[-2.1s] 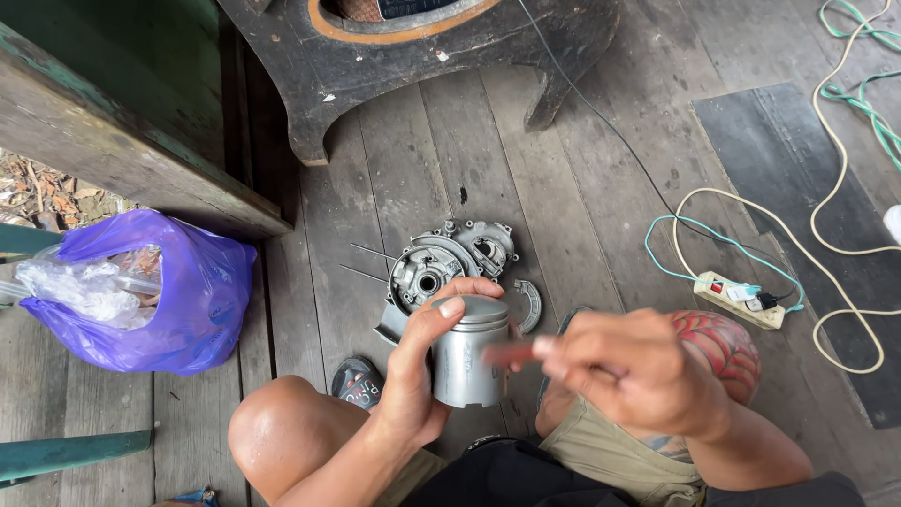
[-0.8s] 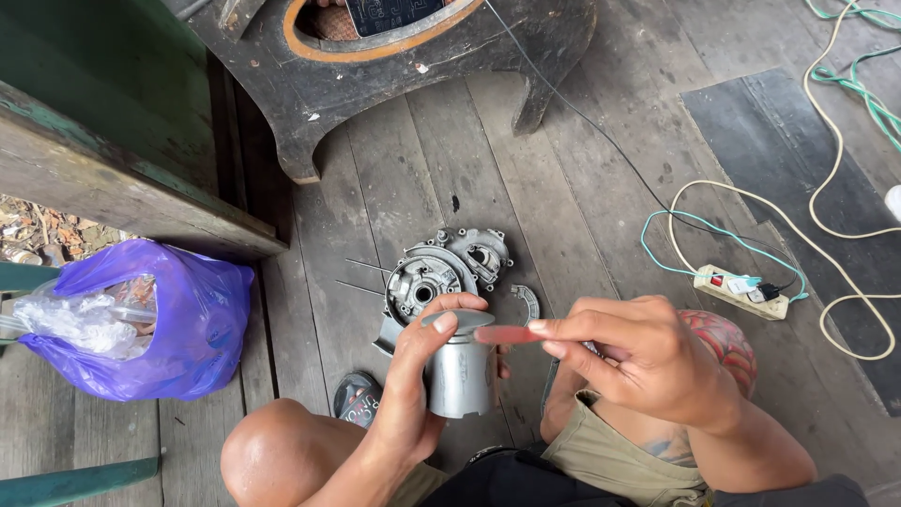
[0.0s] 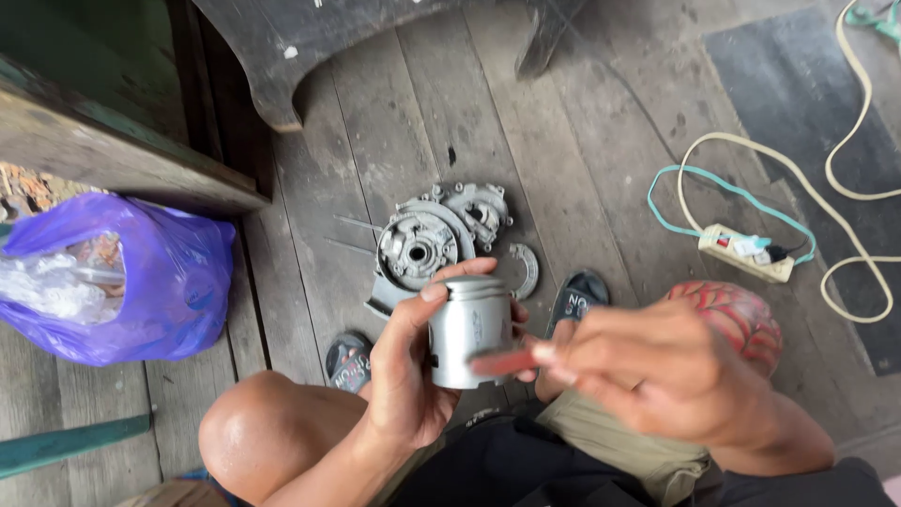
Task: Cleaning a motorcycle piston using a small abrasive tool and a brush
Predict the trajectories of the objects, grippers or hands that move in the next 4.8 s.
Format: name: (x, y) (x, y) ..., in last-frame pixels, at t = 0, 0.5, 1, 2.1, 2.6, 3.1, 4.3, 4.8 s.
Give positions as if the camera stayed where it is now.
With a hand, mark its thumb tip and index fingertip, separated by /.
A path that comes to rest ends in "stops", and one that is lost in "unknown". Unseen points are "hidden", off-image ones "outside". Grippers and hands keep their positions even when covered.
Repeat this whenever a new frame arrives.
silver motorcycle piston: (470, 332) (472, 314) (482, 330) (460, 349) (464, 354) (463, 349) (491, 340) (504, 353)
small red-handled wire brush: (527, 359) (546, 340) (572, 340) (531, 367) (546, 355) (535, 396) (636, 288) (572, 401)
left hand: (436, 293)/(491, 262) (444, 273)/(498, 246) (451, 288)/(507, 265) (433, 306)/(482, 279) (436, 310)/(485, 283) (436, 308)/(485, 280) (530, 379)/(495, 262) (553, 389)/(511, 301)
right hand: (568, 359)/(550, 351) (577, 353)/(571, 335) (592, 359)/(591, 352) (574, 374)/(551, 362) (571, 367)/(581, 372) (568, 385)/(561, 380) (639, 308)/(647, 281) (601, 403)/(591, 389)

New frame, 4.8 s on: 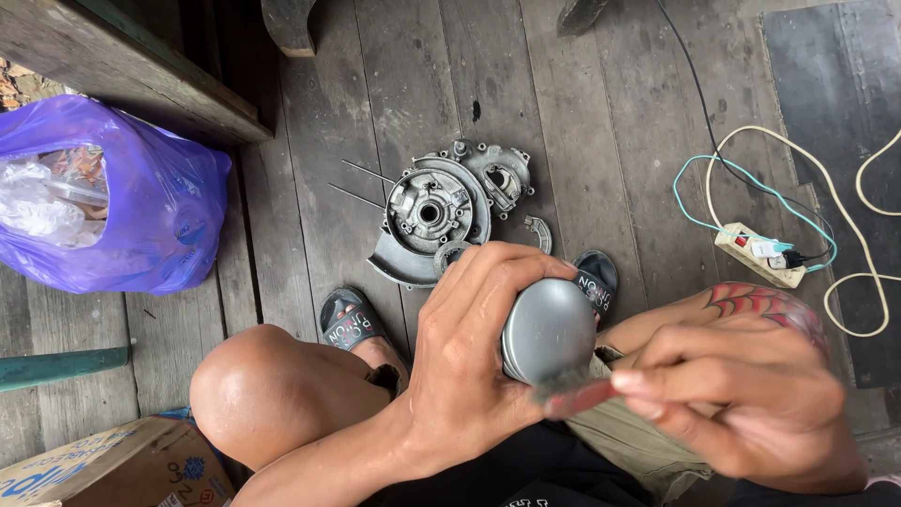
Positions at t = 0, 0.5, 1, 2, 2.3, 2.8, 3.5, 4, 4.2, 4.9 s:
silver motorcycle piston: (548, 332) (560, 355) (558, 352) (550, 346) (542, 343) (537, 343) (566, 351) (528, 329) (550, 338) (547, 330)
small red-handled wire brush: (608, 389) (649, 320) (629, 356) (636, 346) (649, 346) (670, 346) (624, 334) (642, 336) (687, 330) (623, 332)
left hand: (597, 376)/(566, 275) (583, 349)/(579, 287) (597, 345)/(576, 280) (579, 358)/(565, 279) (579, 391)/(569, 287) (577, 390)/(562, 290) (586, 377)/(580, 293) (563, 362)/(544, 268) (578, 362)/(563, 277) (581, 361)/(560, 274)
right hand: (639, 393)/(634, 378) (653, 349)/(661, 332) (648, 382)/(647, 373) (642, 361)/(646, 357) (667, 368)/(664, 356) (683, 375)/(676, 354) (635, 355)/(637, 345) (659, 355)/(655, 344) (689, 346)/(694, 336) (634, 353)/(632, 336)

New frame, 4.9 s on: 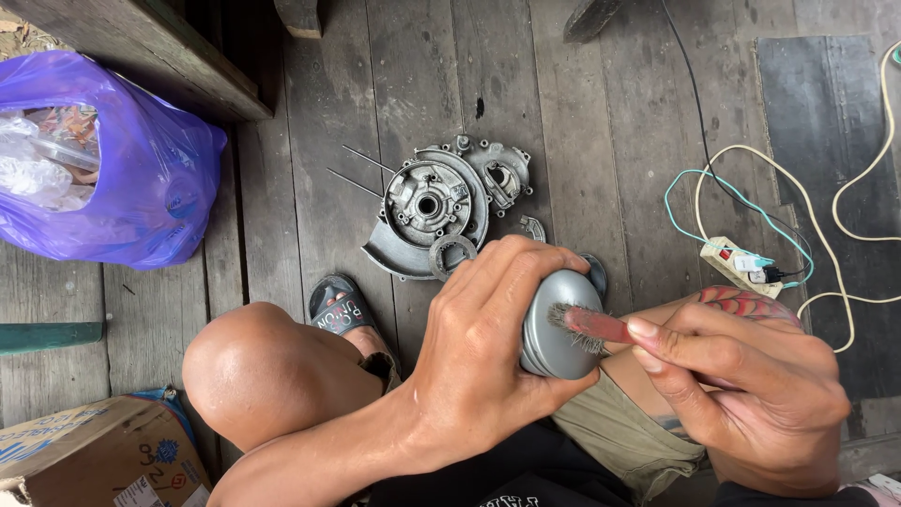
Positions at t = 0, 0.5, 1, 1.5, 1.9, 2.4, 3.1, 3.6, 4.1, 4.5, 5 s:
silver motorcycle piston: (560, 325) (541, 341) (544, 325) (552, 324) (552, 325) (553, 330) (532, 334) (538, 339) (526, 328) stops
small red-handled wire brush: (631, 332) (697, 329) (640, 339) (646, 310) (629, 354) (645, 299) (594, 363) (621, 346) (575, 407) (595, 377) (584, 376)
left hand: (591, 358)/(580, 270) (583, 366)/(560, 268) (588, 363)/(563, 262) (583, 355)/(573, 261) (590, 351)/(574, 267) (593, 353)/(579, 267) (510, 243)/(559, 251) (523, 248)/(570, 269) (503, 240)/(558, 266) (512, 243)/(563, 266) (507, 238)/(556, 262)
right hand: (640, 354)/(641, 336) (686, 344)/(700, 327) (647, 361)/(656, 359) (653, 341)/(651, 320) (648, 367)/(646, 352) (659, 326)/(656, 305) (619, 367)/(615, 371) (632, 369)/(643, 377) (605, 396)/(616, 405) (626, 387)/(616, 373) (611, 368)/(634, 387)

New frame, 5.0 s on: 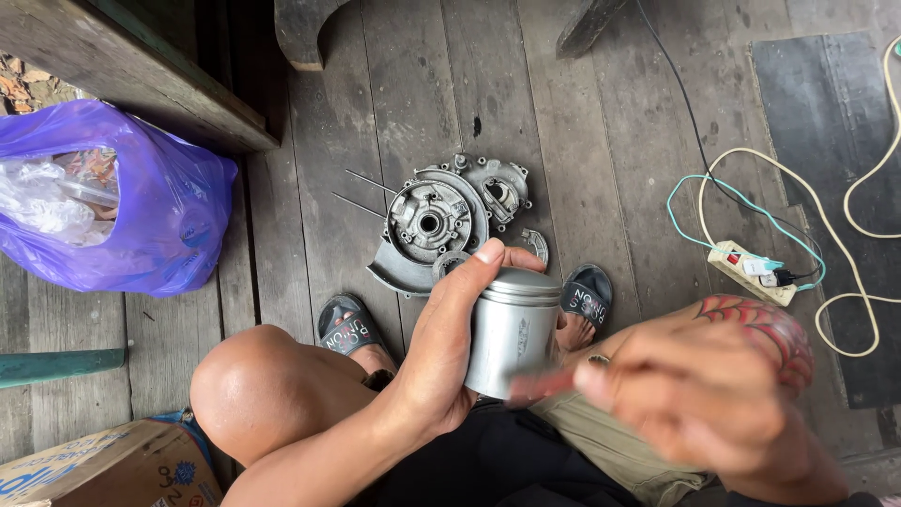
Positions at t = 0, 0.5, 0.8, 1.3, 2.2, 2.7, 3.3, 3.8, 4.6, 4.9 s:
silver motorcycle piston: (512, 334) (515, 338) (514, 335) (522, 330) (528, 323) (522, 337) (522, 353) (519, 370) (526, 373) (518, 361)
small red-handled wire brush: (572, 379) (612, 326) (610, 322) (577, 398) (585, 366) (562, 405) (567, 421) (615, 358) (615, 361) (612, 344)
left hand: (489, 248)/(541, 269) (489, 248)/(544, 268) (491, 250)/(543, 267) (494, 268)/(545, 260) (517, 281)/(539, 252) (498, 282)/(542, 269) (535, 319)/(577, 300) (530, 330)/(578, 314) (533, 341)/(574, 311) (495, 293)/(562, 288)
right hand: (599, 370)/(620, 388) (609, 353)/(609, 360) (618, 347)/(632, 358) (604, 393)/(601, 386) (615, 379)/(605, 364) (600, 398)/(592, 392) (600, 406)/(600, 405) (619, 366)/(627, 357) (630, 364)/(632, 358) (632, 361)/(628, 342)

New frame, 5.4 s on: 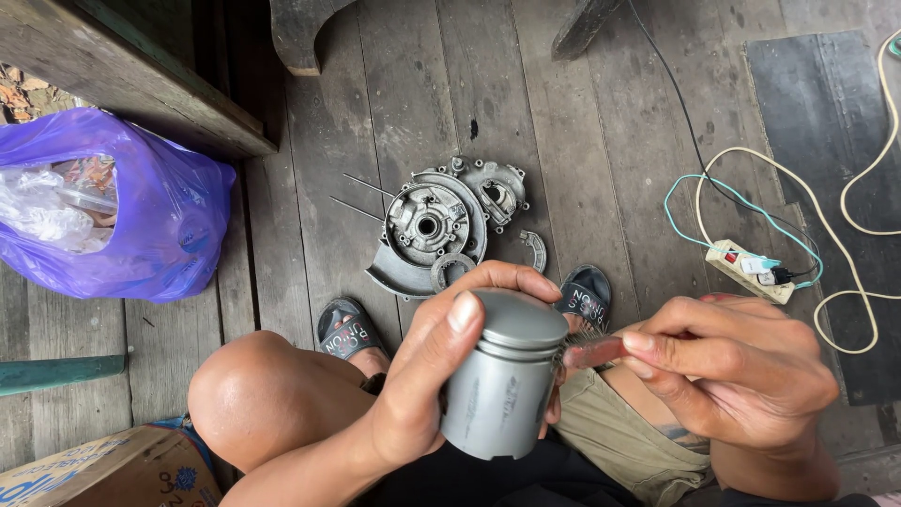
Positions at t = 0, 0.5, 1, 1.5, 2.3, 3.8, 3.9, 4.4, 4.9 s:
silver motorcycle piston: (503, 375) (537, 364) (538, 359) (531, 364) (534, 356) (512, 347) (511, 346) (522, 354) (520, 349)
small red-handled wire brush: (619, 348) (585, 376) (601, 356) (611, 350) (589, 363) (601, 330) (558, 413) (606, 335) (559, 423)
left hand: (476, 308)/(551, 295) (517, 324)/(556, 290) (584, 396)/(568, 293) (582, 376)/(562, 305) (575, 372)/(560, 295) (469, 261)/(543, 266) (470, 262)/(540, 267) (488, 274)/(550, 275) (491, 280)/(544, 269)
right hand: (633, 359)/(635, 348) (603, 379)/(607, 382) (618, 372)/(613, 358) (622, 367)/(641, 371) (613, 370)/(613, 366) (613, 355)/(612, 338) (592, 391)/(588, 392) (625, 362)/(620, 353) (591, 407)/(596, 414)

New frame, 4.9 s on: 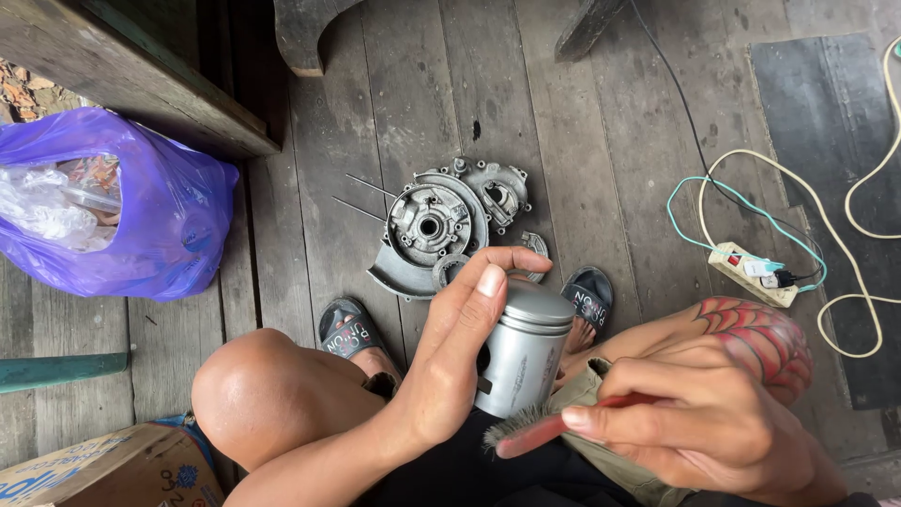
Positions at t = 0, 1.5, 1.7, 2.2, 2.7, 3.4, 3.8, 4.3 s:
small red-handled wire brush: (560, 422) (571, 387) (588, 347) (611, 318) (605, 329) (573, 385) (594, 352) (569, 386)
left hand: (493, 279)/(546, 268) (482, 271)/(538, 263) stops
right hand: (593, 407)/(598, 414) (598, 389)/(591, 379) (610, 369)/(604, 350) (621, 343)/(621, 325) (610, 347)/(622, 356) (598, 374)/(599, 375) (609, 368)/(607, 361) (595, 372)/(601, 376)

